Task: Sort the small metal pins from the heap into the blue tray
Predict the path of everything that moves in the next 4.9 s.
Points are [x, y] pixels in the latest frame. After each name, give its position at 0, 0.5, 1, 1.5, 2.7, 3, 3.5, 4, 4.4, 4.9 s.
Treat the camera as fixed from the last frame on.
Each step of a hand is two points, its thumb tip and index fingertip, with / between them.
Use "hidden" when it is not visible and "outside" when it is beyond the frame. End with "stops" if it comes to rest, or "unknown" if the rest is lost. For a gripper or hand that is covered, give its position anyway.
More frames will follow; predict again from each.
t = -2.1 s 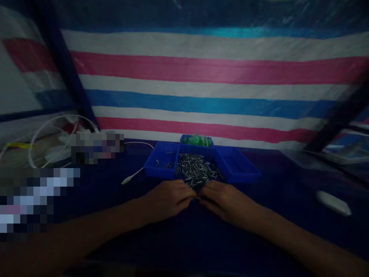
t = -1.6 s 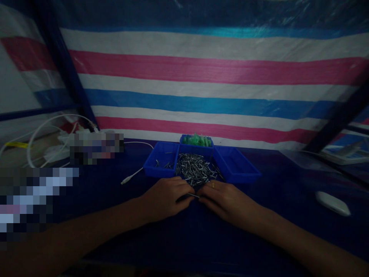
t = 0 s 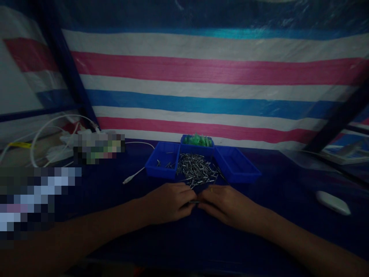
left hand: [192, 206]/[191, 207] [191, 200]/[189, 200] [192, 198]/[190, 198] [196, 202]/[198, 199] [162, 158]/[158, 161] [187, 198]/[185, 196] [184, 191]/[189, 186] [182, 190]/[182, 191] [180, 187]/[182, 189] [185, 195]/[188, 197]
right hand: [201, 207]/[200, 207] [202, 199]/[202, 200] [203, 198]/[204, 202] [202, 200]/[203, 203] [206, 195]/[205, 195] [206, 196]/[206, 196] [206, 197]/[205, 197] [206, 198]/[206, 199] [206, 198]/[206, 198] [205, 199]/[199, 192]

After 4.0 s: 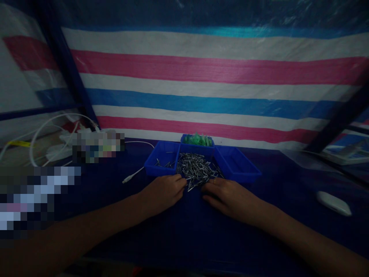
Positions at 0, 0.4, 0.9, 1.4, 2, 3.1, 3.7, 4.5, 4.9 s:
left hand: [182, 190]/[182, 191] [181, 186]/[182, 189] [186, 194]/[188, 196] [191, 201]/[192, 198] [194, 201]/[194, 198] [193, 197]/[191, 195] [190, 193]/[189, 194] [193, 196]/[195, 198] [179, 171]/[180, 170]
right hand: [207, 198]/[207, 198] [206, 197]/[206, 198] [205, 199]/[199, 192] [203, 200]/[201, 202] [202, 200]/[201, 203] [202, 199]/[202, 200] [204, 197]/[203, 198] [202, 203]/[195, 194] [206, 193]/[199, 185]

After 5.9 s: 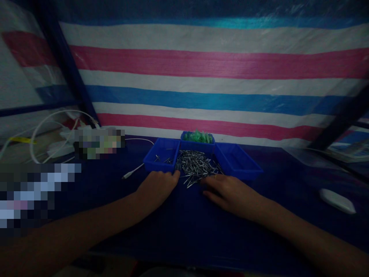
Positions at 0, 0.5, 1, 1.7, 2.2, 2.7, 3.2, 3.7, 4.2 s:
left hand: [168, 178]/[174, 178] [180, 181]/[184, 175] [179, 178]/[182, 174] [177, 175]/[175, 176] [189, 197]/[188, 197] [193, 199]/[192, 195] [198, 202]/[199, 201] [195, 194]/[196, 193] [196, 203]/[192, 205]
right hand: [206, 193]/[201, 189] [206, 195]/[203, 191] [206, 196]/[203, 193] [205, 196]/[202, 192] [201, 200]/[204, 203] [201, 197]/[202, 201] [200, 201]/[200, 208] [201, 198]/[203, 203] [203, 199]/[202, 202]

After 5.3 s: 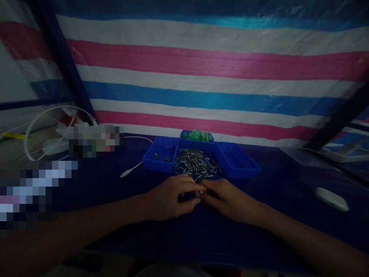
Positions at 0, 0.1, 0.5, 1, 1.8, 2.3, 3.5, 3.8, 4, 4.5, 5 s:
small metal pin: [201, 192] [200, 191] [197, 193] [196, 187] [199, 192] [196, 188] hidden hidden hidden hidden hidden
left hand: [199, 201]/[207, 193] [197, 195]/[204, 190] [196, 199]/[195, 199] [190, 192]/[190, 190] [197, 195]/[198, 193] [192, 194]/[192, 194] [172, 177]/[179, 172] [171, 179]/[175, 179] [180, 181]/[182, 181] [190, 191]/[186, 193] [191, 194]/[186, 193]
right hand: [199, 196]/[203, 201] [200, 194]/[202, 199] [201, 193]/[201, 198] [204, 189]/[201, 192] [201, 195]/[202, 200] [202, 189]/[198, 191] [200, 190]/[192, 182] [202, 192]/[195, 185] [203, 192]/[198, 187] [201, 196]/[199, 194] [202, 193]/[203, 195]

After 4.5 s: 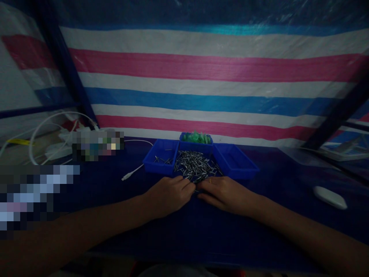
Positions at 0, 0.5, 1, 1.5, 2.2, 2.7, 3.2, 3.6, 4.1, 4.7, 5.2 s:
left hand: [190, 193]/[187, 194] [191, 195]/[187, 194] [190, 195]/[187, 194] [198, 195]/[196, 191] [197, 196]/[199, 194] [192, 189]/[194, 188] [191, 191]/[192, 190] [201, 201]/[201, 196] [192, 188]/[194, 187] [167, 155]/[165, 154] [168, 156]/[162, 160]
right hand: [201, 196]/[199, 195] [202, 194]/[203, 196] [203, 194]/[203, 196] [201, 195]/[205, 202] [200, 197]/[201, 203] [203, 190]/[201, 192] [203, 191]/[201, 192] [200, 196]/[200, 200] [204, 190]/[200, 190] [204, 193]/[201, 192] [205, 194]/[203, 194]

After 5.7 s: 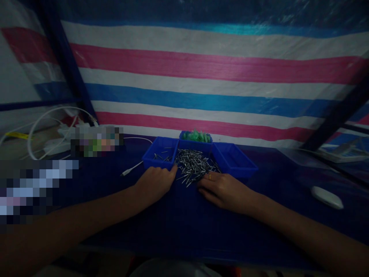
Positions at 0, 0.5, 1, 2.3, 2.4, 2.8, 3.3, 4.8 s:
left hand: [171, 175]/[176, 167] [173, 174]/[176, 169] [175, 175]/[175, 176] [188, 198]/[189, 196] [190, 197]/[193, 196] [195, 189]/[195, 182] [196, 190]/[194, 189] [191, 189]/[192, 187]

